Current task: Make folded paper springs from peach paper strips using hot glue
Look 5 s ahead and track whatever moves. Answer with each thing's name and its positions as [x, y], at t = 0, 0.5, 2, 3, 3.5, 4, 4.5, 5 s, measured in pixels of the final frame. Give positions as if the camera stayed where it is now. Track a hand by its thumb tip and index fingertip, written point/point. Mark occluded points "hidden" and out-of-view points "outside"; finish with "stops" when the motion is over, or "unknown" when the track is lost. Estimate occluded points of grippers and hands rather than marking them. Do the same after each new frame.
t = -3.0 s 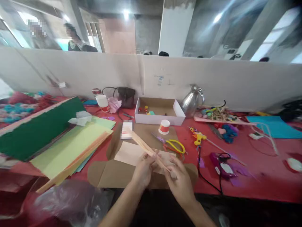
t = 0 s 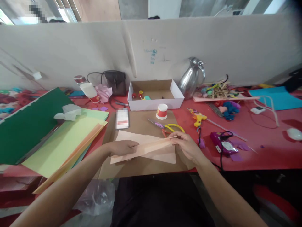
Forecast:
peach paper strip: [144, 149] [135, 137] [146, 125] [152, 130] [149, 126] [151, 127] [152, 124] [151, 124]
peach paper strip: [146, 140] [146, 140] [146, 140] [146, 140] [146, 140] [146, 140] [146, 140] [147, 152]
yellow-handled scissors: [170, 127] [167, 128] [176, 122] stops
red-handled scissors: [166, 132] [164, 134] [180, 129] stops
left hand: [135, 155]/[135, 154] [137, 136]/[136, 137] [143, 122]/[141, 123] unknown
right hand: [171, 139]/[169, 138] [170, 132]/[167, 126] [157, 132]/[155, 133] [164, 139]/[164, 145] [158, 133]/[156, 130] [160, 133]/[157, 130] [171, 142]/[170, 137] [171, 146]/[170, 147]

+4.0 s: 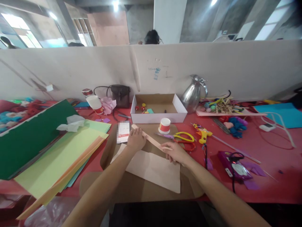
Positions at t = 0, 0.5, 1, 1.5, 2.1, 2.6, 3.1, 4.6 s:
peach paper strip: [150, 168] [150, 168] [148, 171] [145, 164] [146, 168] [147, 168] [146, 170] [146, 164]
left hand: [146, 136]/[141, 129] [148, 134]/[143, 125] [141, 158]/[148, 154] [130, 181]/[139, 177] [131, 177]/[131, 178] [125, 170]/[123, 172] [116, 172]/[124, 172] [122, 163]/[121, 165]
right hand: [163, 150]/[160, 146] [175, 162]/[174, 154] [175, 166]/[174, 167] [183, 183]/[174, 179] [171, 176]/[172, 180] [172, 173]/[173, 176] [171, 174]/[169, 174] [171, 165]/[169, 166]

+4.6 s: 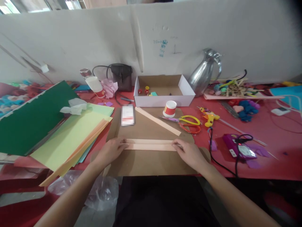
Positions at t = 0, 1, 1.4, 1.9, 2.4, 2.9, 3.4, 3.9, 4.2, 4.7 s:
peach paper strip: [150, 144] [150, 146] [150, 148] [149, 149] [150, 151] [149, 151] [150, 150] [151, 149] stops
left hand: [127, 143]/[126, 145] [123, 148]/[125, 148] [128, 150]/[128, 153] [128, 146]/[131, 140] [125, 152]/[132, 145] [129, 153]/[133, 149] [130, 158]/[138, 151] [129, 155]/[134, 150] [130, 144]/[130, 149] [130, 143]/[128, 146]
right hand: [175, 145]/[173, 146] [177, 150]/[173, 150] [175, 153]/[177, 159] [172, 145]/[168, 140] [176, 152]/[169, 150] [174, 160]/[166, 154] [177, 158]/[166, 153] [175, 151]/[173, 154] [174, 145]/[175, 151] [176, 146]/[178, 147]

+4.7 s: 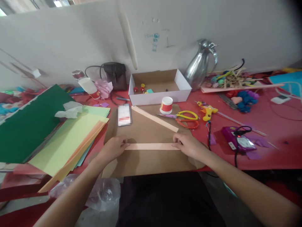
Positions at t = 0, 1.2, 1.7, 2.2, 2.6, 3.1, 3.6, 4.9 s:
peach paper strip: [151, 146] [149, 146] [150, 143] [150, 142] [147, 143] [145, 141] [147, 142] [151, 144]
left hand: [127, 143]/[126, 146] [126, 141]/[129, 141] [125, 143]/[140, 141] [128, 143]/[141, 142] [146, 156]/[145, 142] [143, 157]/[145, 142] [134, 157]/[135, 142] [147, 142]/[148, 146]
right hand: [174, 144]/[176, 144] [175, 144]/[172, 147] [175, 142]/[162, 140] unknown

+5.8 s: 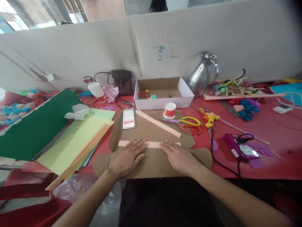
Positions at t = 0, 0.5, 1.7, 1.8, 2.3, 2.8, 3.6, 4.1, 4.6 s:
peach paper strip: [158, 124] [158, 124] [152, 117] [151, 114] [155, 158] [157, 157] [157, 167] [155, 162] [154, 159]
peach paper strip: [151, 144] [151, 144] [151, 134] stops
left hand: [142, 155]/[148, 144] [129, 156]/[135, 143] [137, 145]/[139, 134] [136, 144]/[138, 133] [132, 155]/[137, 152] [142, 153]/[143, 155] [137, 178]/[143, 176] [134, 163]/[138, 163] [130, 167]/[137, 164]
right hand: [170, 154]/[159, 146] [180, 156]/[173, 146] [166, 120]/[166, 122] [169, 123]/[167, 125] [178, 166]/[173, 166] [175, 156]/[174, 154] [178, 174]/[172, 173] [174, 167]/[173, 164] [177, 168]/[171, 163]

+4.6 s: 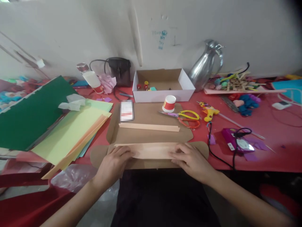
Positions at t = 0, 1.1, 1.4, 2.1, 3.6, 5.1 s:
peach paper strip: [152, 151] [150, 149] [150, 149] [149, 149] [150, 145] [151, 143]
left hand: [128, 158]/[135, 156] [126, 151]/[120, 156] [126, 151]/[121, 155] [124, 159]/[128, 156] [123, 151]/[126, 149] [138, 150]/[145, 143]
right hand: [174, 159]/[168, 155] [173, 152]/[180, 154] [175, 152]/[181, 156] [178, 159]/[172, 155] [179, 153]/[174, 151] [177, 145]/[164, 142]

